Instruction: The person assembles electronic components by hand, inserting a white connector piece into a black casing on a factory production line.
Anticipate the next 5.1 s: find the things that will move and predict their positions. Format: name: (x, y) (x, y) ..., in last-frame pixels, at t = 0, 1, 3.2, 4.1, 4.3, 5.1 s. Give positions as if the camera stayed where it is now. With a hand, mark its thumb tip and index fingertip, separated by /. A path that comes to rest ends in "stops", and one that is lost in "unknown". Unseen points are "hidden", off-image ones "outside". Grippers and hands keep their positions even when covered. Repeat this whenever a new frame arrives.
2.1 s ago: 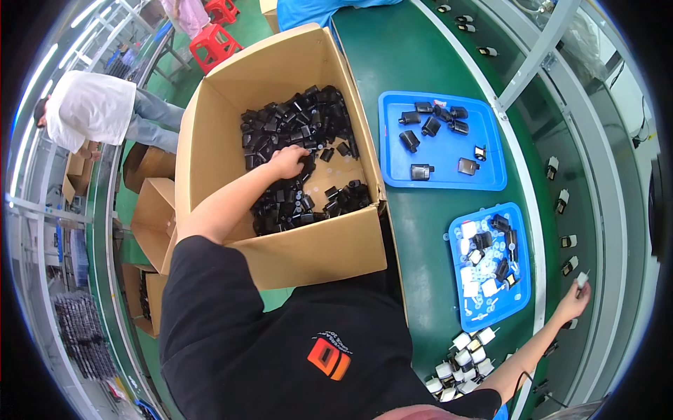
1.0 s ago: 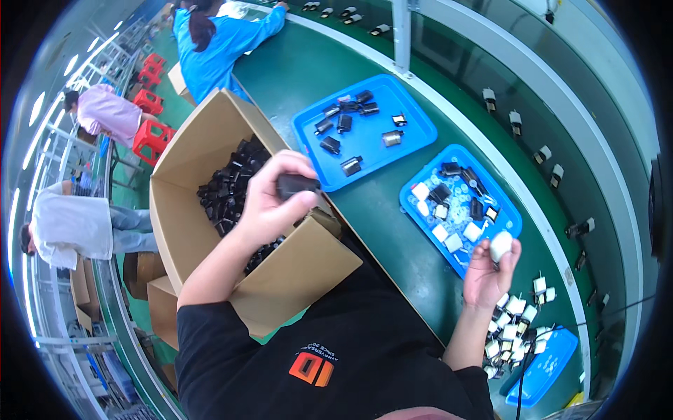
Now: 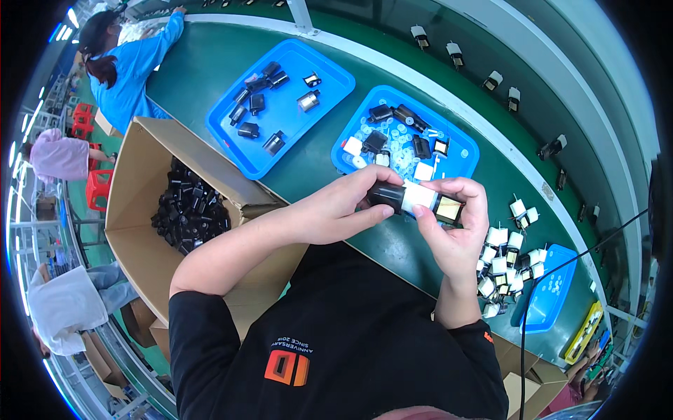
black plastic casing: hidden hidden (214, 207) (295, 198) (374, 210) (392, 199)
white connector piece with black and gold base: hidden hidden (524, 104) (394, 210) (433, 211) (428, 201)
left hand: (387, 211)/(396, 181) (390, 220)/(401, 180) (218, 220)/(218, 208) (295, 217)/(304, 178) (371, 227)/(394, 191) (394, 218)/(404, 183)
right hand: (418, 210)/(442, 186) (415, 206)/(430, 172) (525, 108)/(527, 100) (384, 223)/(399, 195) (418, 222)/(438, 197) (414, 211)/(428, 193)

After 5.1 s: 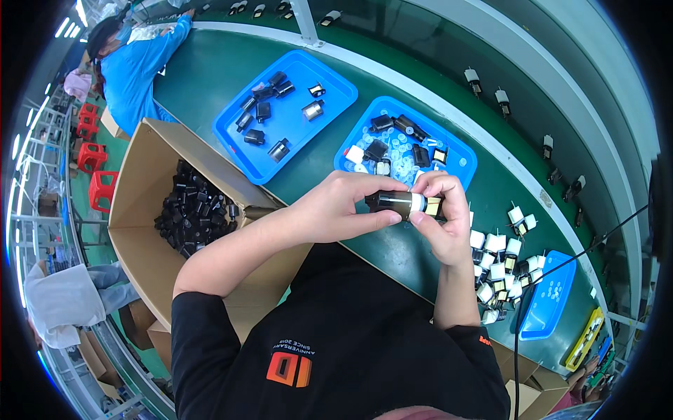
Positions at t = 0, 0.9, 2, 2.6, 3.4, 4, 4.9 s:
black plastic casing: (391, 203) (398, 230) (390, 228) (383, 206) (500, 115) (504, 131) (504, 131)
white connector piece with black and gold base: (426, 205) hidden hidden (390, 182) hidden hidden hidden
black plastic casing: hidden hidden hidden hidden hidden (230, 225) (206, 202)
white connector piece with black and gold base: hidden hidden hidden hidden hidden (543, 121) (408, 199)
left hand: (393, 220)/(402, 187) (418, 250)/(432, 213) (417, 243)/(422, 214) (401, 222)/(396, 153) (278, 203)/(244, 130) (227, 227)/(228, 222) (214, 211)/(207, 195)
right hand: (412, 215)/(425, 197) (431, 224)/(429, 194) (437, 224)/(423, 202) (408, 235)/(404, 175) (496, 125)/(494, 106) (540, 124)/(546, 127) (407, 209)/(423, 191)

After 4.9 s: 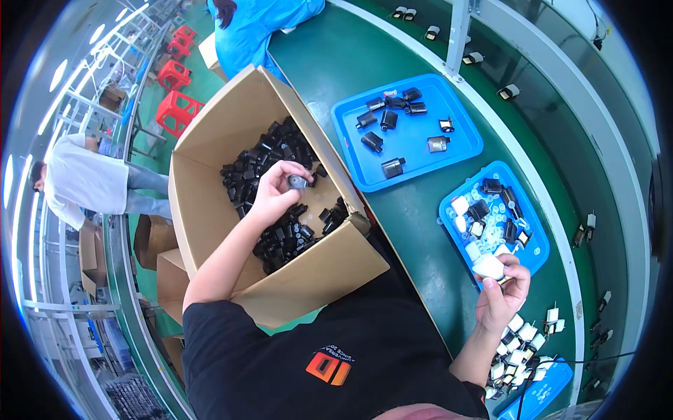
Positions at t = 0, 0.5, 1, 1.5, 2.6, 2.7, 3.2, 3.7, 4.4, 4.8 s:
black plastic casing: (298, 183) (443, 261) (460, 262) (482, 287) (492, 305) (493, 303) (489, 288) (480, 273) (605, 236) (591, 262)
white connector piece with black and gold base: (492, 270) (493, 287) (494, 282) hidden hidden hidden hidden (484, 247) hidden hidden
left hand: (301, 194)/(303, 176) (445, 284)/(468, 259) (460, 280)/(480, 254) (477, 309)/(510, 279) (485, 319)/(518, 293) (486, 319)/(519, 291) (481, 304)/(516, 278) (478, 295)/(489, 237) (348, 196)/(348, 145) (304, 221)/(304, 203)
right hand: (487, 278)/(506, 269) (481, 292)/(495, 279) (477, 285)/(495, 275) (495, 286)/(496, 266) (510, 289)/(497, 276) (510, 289)/(498, 275) (496, 309)/(506, 261) (467, 296)/(492, 252) (575, 228)/(581, 217) (535, 130)/(546, 128)

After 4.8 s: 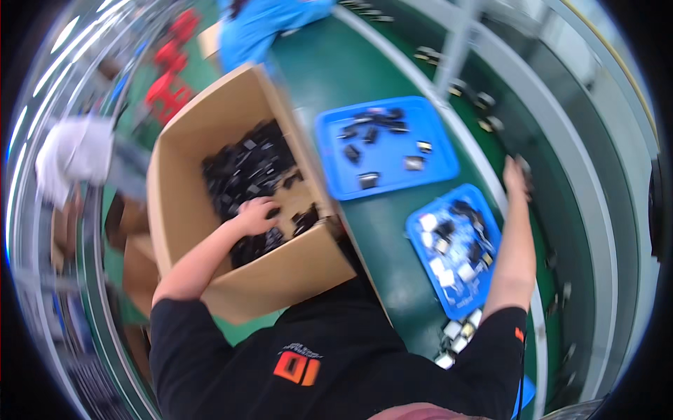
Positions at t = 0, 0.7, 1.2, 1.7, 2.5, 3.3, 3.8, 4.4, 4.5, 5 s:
black plastic casing: hidden (270, 197) (277, 179) (393, 244) (431, 276) (449, 313) (449, 314) (450, 305) (448, 298) (456, 298)
white connector piece with black and gold base: (523, 166) (536, 248) (483, 287) (457, 291) (463, 298) hidden hidden hidden hidden (460, 272)
left hand: (277, 222)/(278, 205) (274, 220)/(275, 207) (273, 171)/(280, 174) (391, 210)/(395, 224) (426, 288)/(436, 271) (444, 328)/(464, 306) (441, 330)/(465, 304) (440, 319)/(471, 296) (437, 308)/(474, 288) (437, 317)/(458, 259)
right hand: (512, 161)/(523, 160) (539, 262)/(547, 245) (488, 297)/(497, 279) (440, 292)/(465, 280) (443, 296)/(458, 287) (453, 298)/(449, 285) (459, 305)/(449, 290) (465, 312)/(469, 276) (446, 313)/(467, 270) (442, 318)/(461, 272)

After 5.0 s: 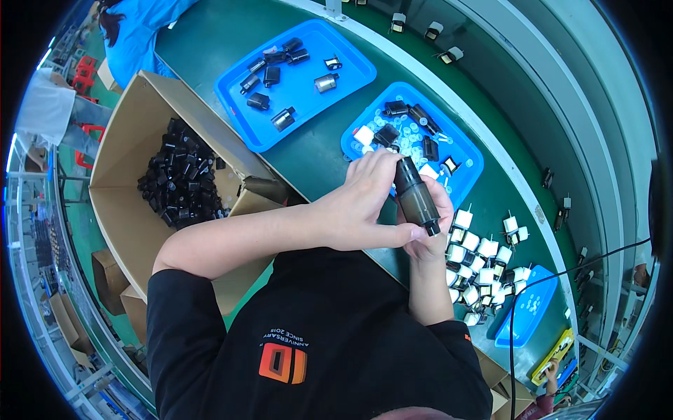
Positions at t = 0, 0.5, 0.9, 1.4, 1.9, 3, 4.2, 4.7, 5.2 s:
black plastic casing: (419, 205) (486, 147) (536, 150) (562, 197) stops
black plastic casing: hidden hidden hidden hidden (186, 159) (405, 205) (413, 196) (436, 230) (443, 219)
white connector piece with black and gold base: (511, 228) (511, 228) (510, 228) (509, 228) (513, 233) (468, 222) (445, 204) (441, 197) (436, 190)
left hand: (407, 234)/(405, 160) (341, 184)/(340, 99) (194, 184)/(196, 180) (231, 218)/(230, 211) (190, 170)/(181, 152) (385, 223)/(409, 190) (395, 218)/(406, 187) (428, 247)/(452, 212) (420, 239)/(449, 202)
right hand: (412, 233)/(416, 174) (463, 157)/(471, 122) (524, 155)/(532, 150) (505, 232)/(516, 213) (508, 236)/(517, 232) (429, 227)/(447, 208) (415, 214)/(429, 196) (443, 202)/(425, 193) (453, 220)/(430, 174)

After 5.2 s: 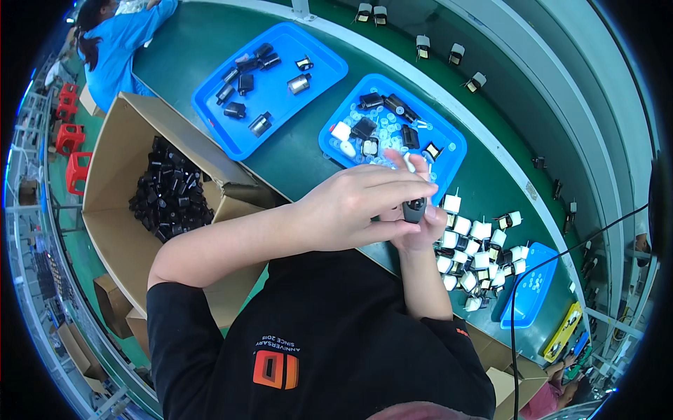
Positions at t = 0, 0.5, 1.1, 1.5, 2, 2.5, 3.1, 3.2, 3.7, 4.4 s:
black plastic casing: (414, 209) (415, 204) (530, 142) stops
black plastic casing: hidden hidden hidden hidden hidden hidden (239, 216) (240, 214) (203, 174) (384, 201)
white connector piece with black and gold base: (509, 220) (509, 220) (501, 222) (498, 223) (497, 194) (496, 182) (480, 185) (475, 186) (436, 189) (423, 208)
left hand: (406, 230)/(430, 190) (403, 233)/(406, 152) (154, 150)/(155, 145) (210, 208)/(205, 200) (244, 199)/(240, 189) (243, 204)/(236, 195) (246, 220)/(242, 213) (247, 221)/(244, 214) (213, 178)/(206, 161) (378, 217)/(396, 188)
right hand: (439, 208)/(411, 164) (402, 236)/(408, 171) (502, 139)/(512, 131) (514, 207)/(523, 214) (496, 194)/(509, 191) (501, 188)/(506, 175) (477, 191)/(486, 181) (474, 192)/(481, 180) (430, 196)/(447, 183) (415, 216)/(440, 199)

